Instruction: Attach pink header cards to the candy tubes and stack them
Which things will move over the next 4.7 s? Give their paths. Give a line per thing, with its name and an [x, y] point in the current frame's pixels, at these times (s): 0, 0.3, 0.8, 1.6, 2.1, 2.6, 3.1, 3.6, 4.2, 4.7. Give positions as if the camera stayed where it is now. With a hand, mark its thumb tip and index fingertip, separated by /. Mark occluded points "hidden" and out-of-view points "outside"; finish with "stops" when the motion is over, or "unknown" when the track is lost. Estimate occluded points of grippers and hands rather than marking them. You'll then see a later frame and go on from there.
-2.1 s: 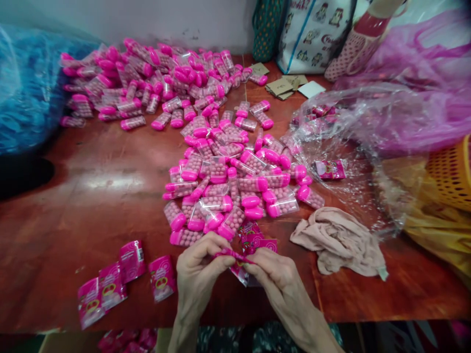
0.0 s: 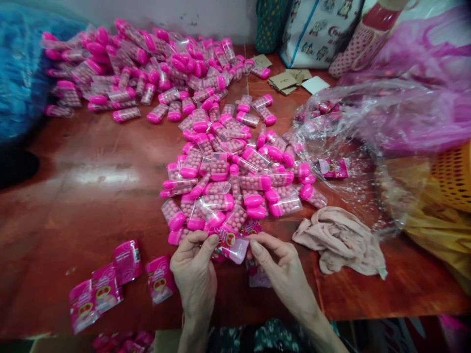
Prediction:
pink printed label sleeve: [230, 244] [229, 244] [243, 249] [242, 251] [195, 253] [193, 247] [221, 237] [239, 236] [248, 236] [247, 232]
pink-capped candy tube: hidden hidden hidden hidden hidden hidden [269, 236] [297, 240] [287, 249] [281, 251]
left hand: [216, 234]/[206, 236] [213, 233]/[206, 236] [228, 244]/[226, 241] [239, 261]/[236, 262] [181, 254]/[177, 257] [177, 253]/[172, 251] [212, 246]/[201, 245] [231, 239]/[218, 239] [239, 236]/[227, 235] [245, 232]/[227, 223]
right hand: [252, 245]/[241, 243] [246, 249]/[238, 254] [249, 250]/[244, 244] [260, 248]/[248, 243] [246, 233]/[228, 216] [233, 226]/[231, 220] [263, 235]/[268, 238] [294, 237]/[296, 238] [280, 244]/[282, 245] [275, 249]/[264, 226]

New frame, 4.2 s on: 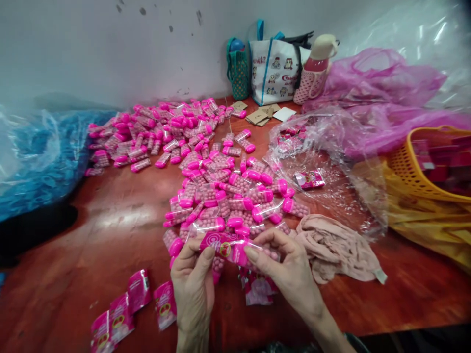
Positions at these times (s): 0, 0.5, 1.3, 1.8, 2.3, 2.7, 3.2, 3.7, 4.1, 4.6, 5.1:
pink printed label sleeve: [223, 247] [223, 245] [218, 232] [218, 228] [220, 225] [218, 222] [244, 224] [247, 223] [263, 225] [266, 227] [273, 220]
pink-capped candy tube: [255, 255] [252, 257] [247, 253] [245, 250] [243, 248] [237, 246] [243, 250] [243, 251] [247, 250] [249, 249] [255, 245]
left hand: [213, 248]/[207, 248] [221, 244]/[208, 239] [228, 240]/[229, 240] [235, 238]/[234, 243] [228, 238]/[233, 238] [233, 238]/[234, 235] [249, 247]/[236, 230] [245, 243]/[234, 228] [255, 250]/[240, 226] [250, 246]/[251, 247] [257, 244]/[260, 250]
right hand: [247, 251]/[253, 252] [244, 256]/[239, 238] [236, 264]/[245, 227] [241, 257]/[238, 258] [239, 256]/[239, 260] [244, 247]/[240, 246] [250, 235]/[241, 238] [251, 240]/[245, 262] [256, 234]/[252, 240] [253, 235]/[254, 251] [266, 226]/[263, 235]

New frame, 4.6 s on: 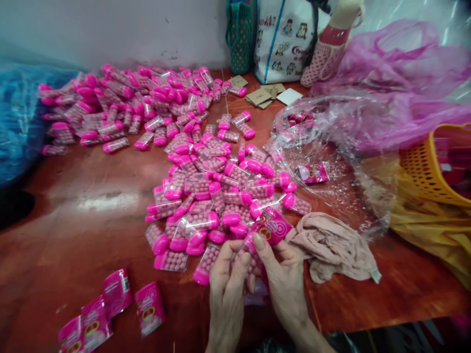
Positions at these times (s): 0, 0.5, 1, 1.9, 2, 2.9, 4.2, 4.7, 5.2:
pink printed label sleeve: [269, 228] [278, 221] [283, 242] [242, 212] [241, 215] [235, 220] [245, 214] [257, 218] [253, 222]
pink-capped candy tube: [249, 254] [255, 249] [252, 257] [238, 237] [239, 240] [252, 253] [244, 250] [254, 252] [251, 253]
left hand: [249, 250]/[251, 250] [257, 248]/[260, 253] [251, 255]/[256, 257] [233, 238]/[225, 232] [233, 240]/[227, 236] [245, 241]/[253, 240] [243, 235]/[254, 256] [253, 238]/[262, 258] [257, 239]/[254, 255]
right hand: [255, 239]/[254, 256] [270, 228]/[265, 238] [263, 248]/[262, 262] [246, 248]/[247, 232] [239, 251]/[237, 246] [254, 264]/[245, 258] [263, 236]/[252, 244] [266, 223]/[259, 230] [265, 222]/[263, 234]

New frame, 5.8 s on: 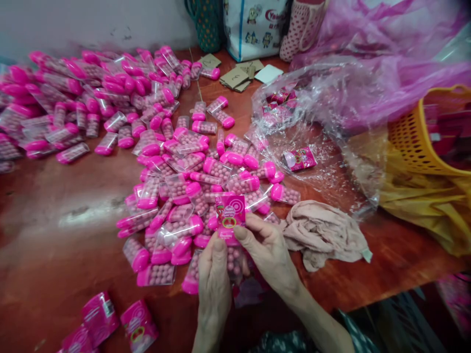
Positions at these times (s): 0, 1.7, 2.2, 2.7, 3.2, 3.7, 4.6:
pink printed label sleeve: [230, 218] [251, 227] [228, 232] [224, 225] [225, 230] [227, 239] [196, 303]
pink-capped candy tube: [234, 255] [228, 249] [237, 261] [242, 252] [235, 251] [233, 246] [200, 305]
left hand: [222, 234]/[236, 252] [219, 242]/[217, 237] [216, 240]/[225, 239] [226, 233]/[233, 239] [227, 237]/[232, 244] [236, 251]/[245, 251] [199, 308]/[193, 291]

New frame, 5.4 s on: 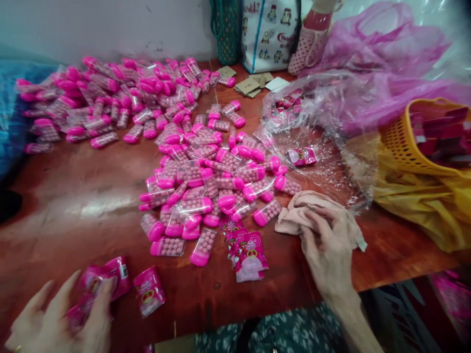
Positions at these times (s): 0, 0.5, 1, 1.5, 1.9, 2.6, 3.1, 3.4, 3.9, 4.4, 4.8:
pink printed label sleeve: [146, 269] [97, 282] stops
pink-capped candy tube: [148, 270] [97, 282] stops
pink printed label sleeve: [250, 255] [253, 255] [258, 247] [249, 243] [244, 245] [230, 246] [232, 239] [234, 237] [232, 248] [209, 237] [204, 224]
right hand: [305, 225]/[304, 213] [257, 247]/[262, 262] [281, 238]/[271, 239] [259, 256]/[258, 272] [246, 253]/[255, 277] [240, 253]/[235, 262] [240, 251]/[240, 246] [246, 241]/[241, 250] [245, 242]/[243, 260] [278, 216]/[273, 207] [263, 227]/[269, 226]

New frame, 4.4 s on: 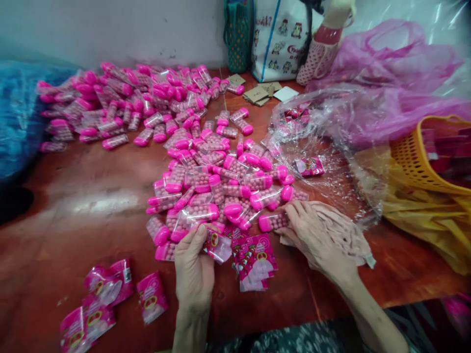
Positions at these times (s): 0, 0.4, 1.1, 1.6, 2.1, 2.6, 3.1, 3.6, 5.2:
pink printed label sleeve: [216, 245] [213, 232] [223, 231] [222, 228] [224, 230] [220, 222] [224, 215] [226, 217] [230, 217]
pink-capped candy tube: [274, 222] [270, 229] [253, 244] [259, 238] [253, 244] stops
left hand: [204, 226]/[202, 225] [198, 219]/[192, 219] [211, 219]/[203, 219] [209, 216]/[206, 217] [218, 218]/[215, 219] [228, 217]/[223, 207] [232, 222]/[247, 222] [238, 223]/[250, 223] [249, 224]/[265, 226]
right hand: [286, 226]/[280, 217] [271, 238]/[278, 237] [251, 250]/[252, 251] [257, 246]/[257, 242] [254, 252]/[252, 251] [254, 253]/[249, 239] [255, 254]/[252, 240] [259, 255]/[252, 242] [252, 250]/[245, 251]

